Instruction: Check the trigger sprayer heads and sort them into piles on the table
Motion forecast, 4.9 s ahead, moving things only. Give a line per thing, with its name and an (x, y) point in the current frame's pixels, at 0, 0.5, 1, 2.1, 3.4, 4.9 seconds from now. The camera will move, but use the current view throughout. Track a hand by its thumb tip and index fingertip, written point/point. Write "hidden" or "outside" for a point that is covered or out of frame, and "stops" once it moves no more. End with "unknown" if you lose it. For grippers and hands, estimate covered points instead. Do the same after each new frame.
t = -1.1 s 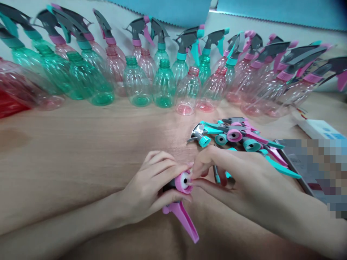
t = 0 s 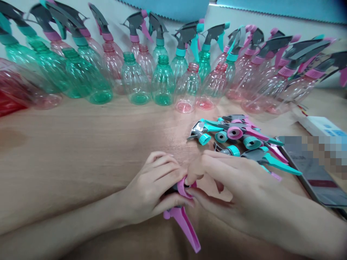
pink and grey trigger sprayer head: (178, 202) (179, 199) (179, 199) (110, 139) stops
teal and grey trigger sprayer head: (200, 131) (200, 131) (200, 131) (201, 133) (187, 166) (186, 163)
left hand: (193, 204)/(185, 186) (192, 201)/(184, 188) (193, 202)/(189, 180) (123, 134)/(122, 123) (192, 175)/(197, 159) (191, 170)/(198, 160)
right hand: (196, 186)/(215, 198) (199, 190)/(209, 199) (201, 184)/(207, 191) (215, 139)/(211, 134) (207, 169)/(210, 172) (204, 168)/(207, 169)

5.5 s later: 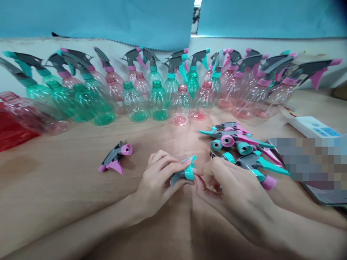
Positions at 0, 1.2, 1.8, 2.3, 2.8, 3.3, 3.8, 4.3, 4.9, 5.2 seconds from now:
teal and grey trigger sprayer head: (183, 171) (181, 172) (181, 173) (180, 174) (181, 174) (181, 178) (182, 181) (182, 181) (183, 183) (181, 189)
left hand: (191, 180)/(191, 166) (187, 177)/(192, 162) (189, 178)/(192, 167) (188, 178)/(192, 168) (187, 179)/(192, 170) (189, 180)/(192, 173) (187, 183)/(192, 174) (189, 183)/(193, 166) (194, 186)/(193, 169) (194, 194)/(196, 177)
right hand: (209, 176)/(212, 192) (208, 167)/(212, 171) (200, 179)/(196, 173) (203, 178)/(195, 170) (202, 179)/(192, 173) (201, 179)/(190, 173) (197, 179)/(188, 166) (203, 179)/(195, 167) (202, 183)/(197, 180) (199, 187)/(194, 192)

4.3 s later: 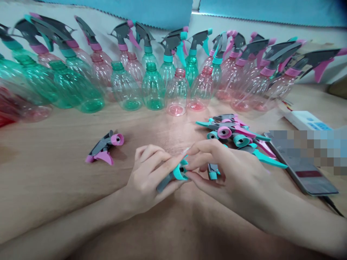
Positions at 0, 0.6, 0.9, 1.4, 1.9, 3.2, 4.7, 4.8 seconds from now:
teal and grey trigger sprayer head: (175, 173) (176, 175) (173, 180) (171, 188) (75, 173) (89, 180) stops
pink and grey trigger sprayer head: (230, 131) (230, 131) (230, 131) (230, 131) (230, 131) (230, 131) (174, 186) (174, 185)
left hand: (183, 176)/(187, 158) (187, 179)/(187, 161) (186, 187)/(190, 169) (182, 195)/(185, 185) (88, 180)/(78, 163) (217, 139)/(225, 130) (182, 177)/(183, 164) (182, 177)/(180, 162)
right hand: (197, 171)/(189, 159) (196, 176)/(191, 173) (192, 180)/(187, 185) (189, 193)/(183, 189) (185, 184)/(183, 179) (243, 112)/(240, 109) (193, 178)/(190, 172) (192, 185)/(192, 179)

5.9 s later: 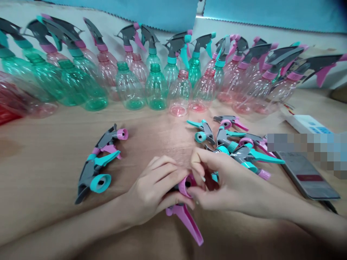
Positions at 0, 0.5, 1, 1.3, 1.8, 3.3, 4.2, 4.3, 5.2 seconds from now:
pink and grey trigger sprayer head: (181, 200) (181, 197) (182, 197) (182, 193) (180, 192) (179, 191) (180, 194) (180, 195) (129, 164)
white ring gasket: hidden hidden (193, 178) (194, 174) (189, 175) (186, 177) hidden hidden hidden
left hand: (193, 206)/(191, 178) (194, 198)/(191, 174) (193, 198)/(192, 174) (195, 197)/(192, 168) (196, 199)/(192, 169) (192, 195)/(190, 171) (195, 200)/(192, 172) (195, 200)/(191, 173) (142, 162)/(146, 154)
right hand: (193, 201)/(207, 186) (200, 187)/(205, 184) (205, 184)/(208, 204) (211, 181)/(222, 188) (205, 177)/(202, 179) (200, 189)/(195, 174) (201, 186)/(190, 173) (196, 186)/(186, 171) (194, 190)/(191, 178)

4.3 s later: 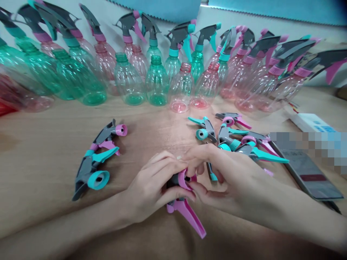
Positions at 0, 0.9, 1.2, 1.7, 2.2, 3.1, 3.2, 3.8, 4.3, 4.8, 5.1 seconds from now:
pink and grey trigger sprayer head: (181, 194) (128, 161) (125, 156) (120, 148) stops
teal and grey trigger sprayer head: (204, 129) (204, 129) (204, 129) (212, 129) (201, 133) (168, 176) (170, 170) (166, 173) (170, 170) (167, 172) (168, 173)
left hand: (196, 199)/(191, 172) (140, 159)/(145, 151) (155, 145)/(165, 132) (202, 139)/(208, 135) (194, 140)/(194, 138) (183, 181)/(183, 162) (179, 177)/(184, 161) (183, 186)/(187, 162) (174, 178)/(182, 175) (172, 180)/(181, 179) (185, 191)/(181, 176)
right hand: (197, 185)/(187, 170) (195, 189)/(192, 177) (248, 147)/(250, 129) (259, 118)/(255, 108) (213, 137)/(201, 134) (178, 188)/(178, 175) (185, 178)/(182, 173) (183, 184)/(185, 188) (185, 188)/(194, 177) (187, 186)/(187, 182) (190, 173)/(187, 170)

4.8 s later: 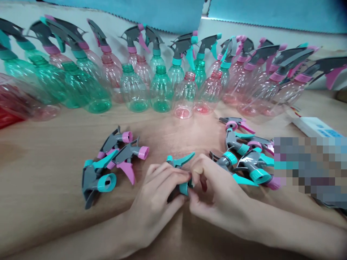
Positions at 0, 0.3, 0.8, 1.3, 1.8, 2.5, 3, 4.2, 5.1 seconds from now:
teal and grey trigger sprayer head: (179, 181) (180, 182) (178, 177) (179, 176) (177, 174) (175, 175) (177, 176) (177, 175) (179, 178)
white ring gasket: hidden hidden (202, 156) (200, 152) (198, 156) (185, 181) (186, 178) (183, 179) (185, 182)
left hand: (182, 188)/(191, 187) (196, 200)/(192, 184) (192, 190)/(190, 177) (193, 190)/(191, 176) (192, 189)/(187, 171) (188, 184)/(187, 170) (194, 191)/(187, 171) (191, 190)/(189, 172) (190, 192)/(191, 175)
right hand: (198, 195)/(198, 191) (199, 180)/(197, 178) (210, 158)/(206, 156) (206, 155)/(201, 156) (206, 160)/(199, 153) (205, 194)/(199, 201) (196, 175)/(204, 173) (198, 186)/(202, 188) (192, 187)/(196, 179)

